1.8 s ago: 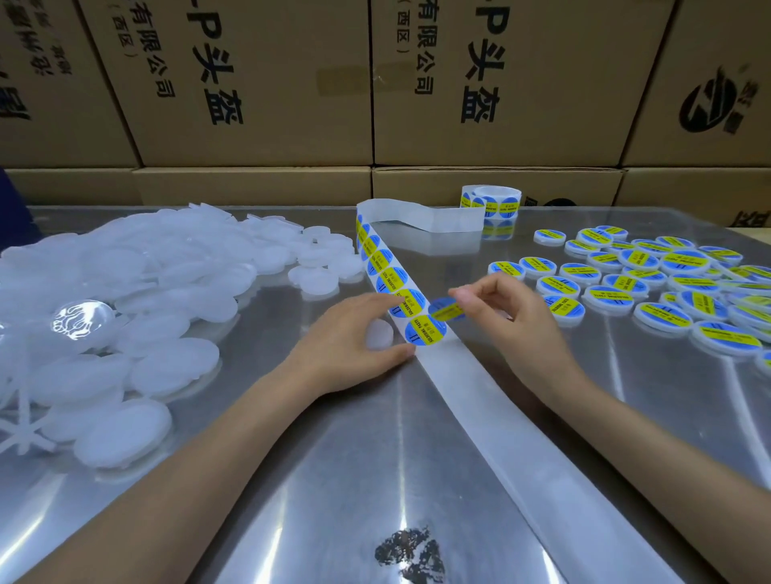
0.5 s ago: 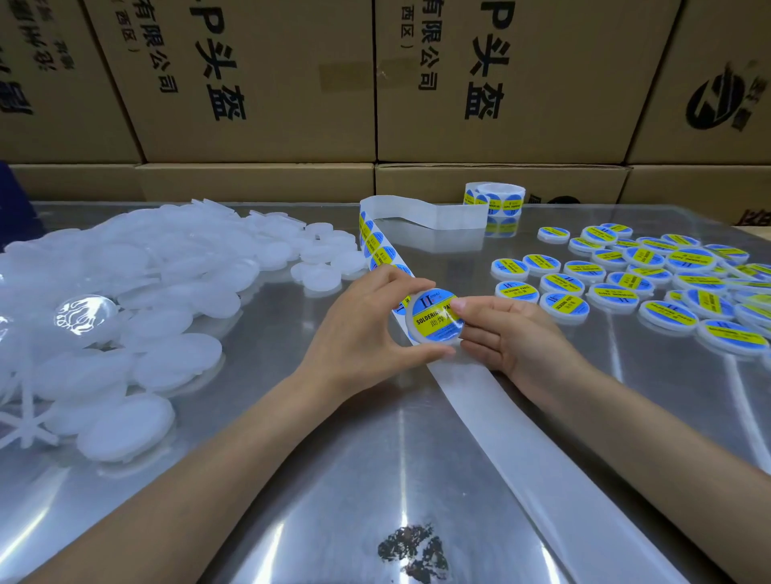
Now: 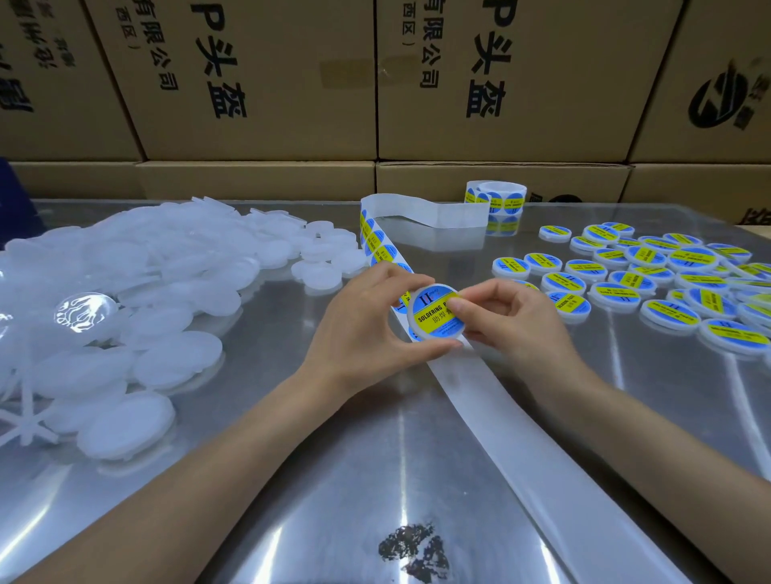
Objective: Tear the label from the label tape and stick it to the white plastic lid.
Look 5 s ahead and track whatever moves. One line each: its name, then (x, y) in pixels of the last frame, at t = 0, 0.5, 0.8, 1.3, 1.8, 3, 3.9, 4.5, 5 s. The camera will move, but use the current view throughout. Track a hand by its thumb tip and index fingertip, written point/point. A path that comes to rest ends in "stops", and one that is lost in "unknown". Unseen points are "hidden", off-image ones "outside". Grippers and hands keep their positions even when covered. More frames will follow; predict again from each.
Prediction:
label tape strip: (458, 373) (458, 373) (458, 373) (458, 373) (458, 373) (432, 367) (441, 364) (447, 350) (461, 369)
white plastic lid: (434, 313) (430, 318) (451, 336) (465, 318) (486, 307) (493, 285) stops
white plastic lid: (322, 277) (322, 277) (322, 277) (322, 277) hidden (397, 337) (397, 330) (402, 342) (387, 333)
round blue and yellow label: (437, 311) (433, 316) (453, 335) (465, 318) (486, 304) (494, 285) stops
round blue and yellow label: (429, 326) (429, 326) (429, 326) (429, 326) (429, 326) (427, 359) (433, 339) (485, 341) (458, 299)
left hand: (461, 340)/(438, 282) (455, 346)/(432, 291) (472, 362)/(452, 304) (453, 329)/(466, 299) (369, 290)/(341, 258) (404, 315)/(409, 304) (441, 356)/(431, 328) (443, 376)/(436, 321) (413, 354)/(398, 318)
right hand: (447, 301)/(451, 302) (439, 307)/(464, 224) (426, 315)/(438, 337) (461, 283)/(454, 322) (482, 297)/(482, 292) (430, 348)/(419, 310) (429, 343)/(428, 321) (463, 270)/(448, 312) (467, 289)/(457, 295)

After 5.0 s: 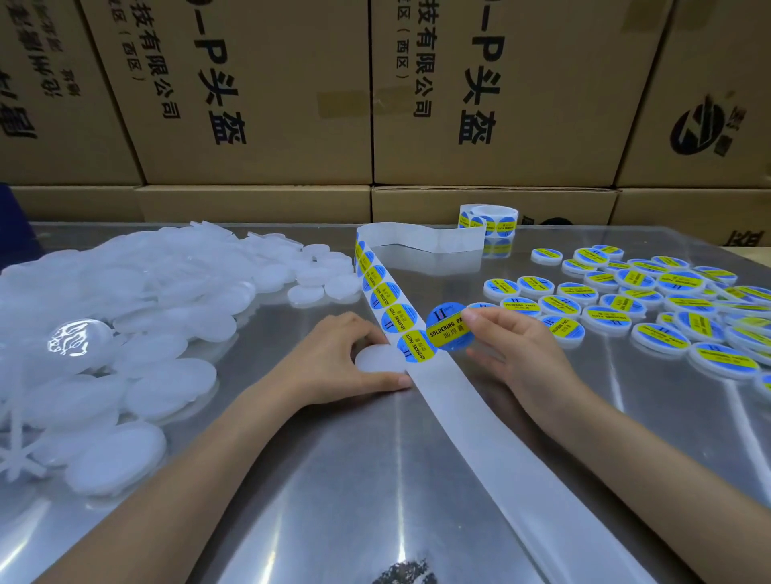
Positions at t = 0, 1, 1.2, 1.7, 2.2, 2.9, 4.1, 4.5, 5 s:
label tape strip: (434, 373) (434, 373) (434, 373) (434, 373) (434, 373) (434, 373) (439, 371) (436, 396) (435, 403)
white plastic lid: (381, 360) (432, 345) (433, 344) (433, 341) (448, 348) (459, 326) hidden (489, 340) (489, 340)
round blue and yellow label: (451, 326) (437, 343) (438, 343) (436, 339) (452, 346) (460, 323) hidden (497, 332) (497, 332)
round blue and yellow label: (417, 346) (417, 346) (417, 346) (417, 346) (417, 346) (417, 346) (417, 346) (417, 346) (428, 364)
left hand: (407, 380)/(392, 344) (456, 374)/(440, 297) (458, 373)/(440, 297) (462, 369)/(436, 295) (478, 373)/(453, 296) (411, 346)/(447, 340) (305, 270)/(314, 291) (450, 377)/(423, 338) (443, 377)/(418, 358)
right hand: (460, 316)/(450, 322) (446, 328)/(439, 338) (446, 328)/(440, 338) (436, 328)/(439, 292) (452, 305)/(455, 375) (470, 316)/(462, 350) (449, 357)/(433, 353) (443, 362)/(428, 352) (430, 372)/(421, 347)

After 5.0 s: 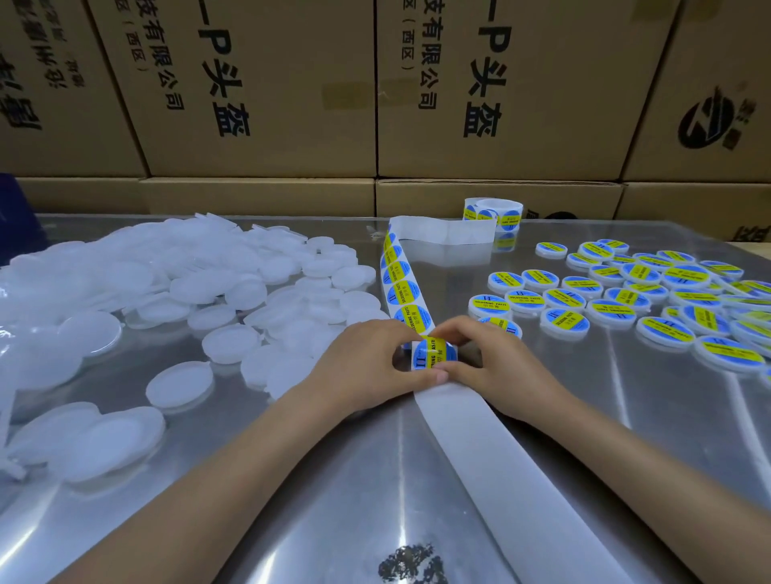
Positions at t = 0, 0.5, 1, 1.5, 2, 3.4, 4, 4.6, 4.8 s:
label tape strip: (441, 391) (447, 363) (466, 383) stops
white plastic lid: hidden hidden (383, 334) (390, 313) (390, 303) (439, 329) (454, 335) (462, 326) (475, 306)
round blue and yellow label: (434, 354) (495, 347) (450, 314) (451, 313) (451, 315) (442, 328) (455, 334) (467, 328) (475, 303)
left hand: (448, 367)/(422, 349) (439, 330)/(433, 330) (398, 335)/(381, 312) (406, 333)/(398, 282) (407, 323)/(392, 258) (469, 357)/(439, 263) (471, 357)/(453, 299) (447, 345)/(469, 329) (428, 330)/(443, 305)
right hand: (434, 363)/(426, 339) (511, 274)/(491, 335) (461, 310)/(460, 313) (462, 308)/(456, 308) (463, 309)/(456, 311) (447, 316)/(457, 316) (435, 314)/(462, 360) (465, 304)/(465, 343) (487, 298)/(478, 320)

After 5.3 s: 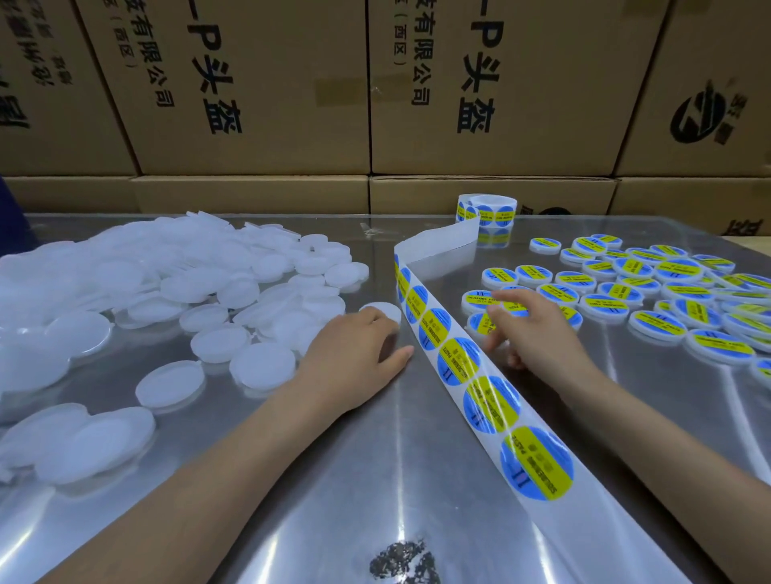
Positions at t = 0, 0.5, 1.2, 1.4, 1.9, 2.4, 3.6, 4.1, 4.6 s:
label tape strip: (477, 385) (462, 393) (442, 383) (444, 368) (450, 381) (447, 360) (457, 385) stops
white plastic lid: (381, 313) (381, 313) (381, 313) (381, 313) (381, 313) (381, 313) (415, 324) (431, 331) (433, 333)
round blue and yellow label: (536, 462) (536, 462) (536, 462) (536, 462) (441, 346) (457, 326) (451, 310) (439, 326) (439, 329)
left hand: (411, 341)/(394, 331) (458, 354)/(428, 359) (425, 347)/(418, 350) (459, 358)/(434, 309) (444, 363)/(426, 312) (436, 333)/(424, 354) (438, 348)/(425, 279) (458, 353)/(435, 269) (460, 355)/(436, 269)
right hand: (486, 304)/(484, 297) (453, 344)/(463, 352) (447, 347)/(427, 345) (448, 348)/(432, 333) (427, 353)/(424, 319) (462, 279)/(454, 310) (464, 299)/(454, 294) (448, 310)/(436, 310) (444, 311)/(438, 315)

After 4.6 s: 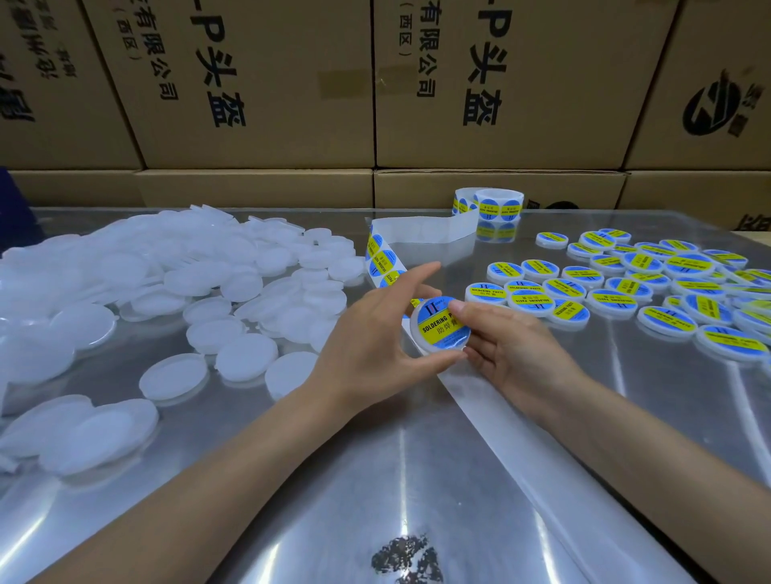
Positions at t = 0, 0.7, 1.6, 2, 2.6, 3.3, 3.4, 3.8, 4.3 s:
label tape strip: (463, 383) (463, 383) (463, 383) (472, 376) (455, 376) (431, 371) (430, 372) (440, 375) (454, 382)
white plastic lid: (437, 326) (438, 317) (478, 327) (486, 312) (497, 337) (548, 317) stops
round blue and yellow label: (443, 323) (440, 316) (479, 326) (486, 310) (499, 331) (548, 315) stops
round blue and yellow label: (513, 450) (513, 450) (513, 450) (513, 450) (513, 450) (513, 450) (513, 450) (436, 361) (447, 345)
left hand: (465, 350)/(440, 262) (469, 343)/(434, 257) (470, 344)/(474, 305) (429, 348)/(449, 348) (457, 365)/(444, 351) (417, 337)/(424, 309) (413, 334)/(420, 305) (393, 327)/(386, 315) (443, 360)/(437, 318)
right hand: (449, 305)/(442, 309) (439, 307)/(447, 282) (479, 275)/(459, 320) (494, 288)/(490, 318) (483, 311)/(481, 315) (439, 355)/(430, 351) (432, 360)/(428, 352) (427, 358)/(424, 322) (430, 353)/(428, 324)

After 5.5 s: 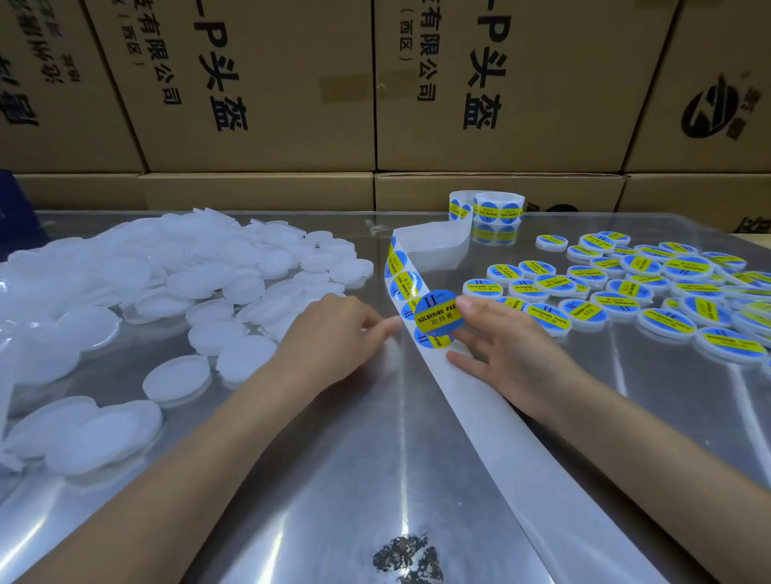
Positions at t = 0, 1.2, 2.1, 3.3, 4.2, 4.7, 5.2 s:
label tape strip: (446, 364) (446, 364) (446, 364) (446, 364) (446, 364) (470, 386) (451, 393)
white plastic lid: hidden (434, 331) (421, 287) (423, 354) (500, 332) (546, 319) (546, 319)
round blue and yellow label: (438, 312) (436, 329) (422, 287) (422, 352) (502, 329) (546, 317) (546, 317)
round blue and yellow label: hidden hidden (474, 387) (474, 387) (474, 387) (474, 387) (444, 345)
left hand: (401, 315)/(376, 336) (420, 294)/(441, 316) (424, 284)/(434, 285) (418, 283)/(415, 338) (352, 324)/(329, 318) (436, 358)/(432, 322) (453, 368)/(439, 334)
right hand: (455, 305)/(447, 306) (447, 314)/(438, 318) (432, 297)/(429, 263) (414, 323)/(449, 357) (497, 310)/(482, 312) (464, 408)/(435, 358) (423, 353)/(433, 326)

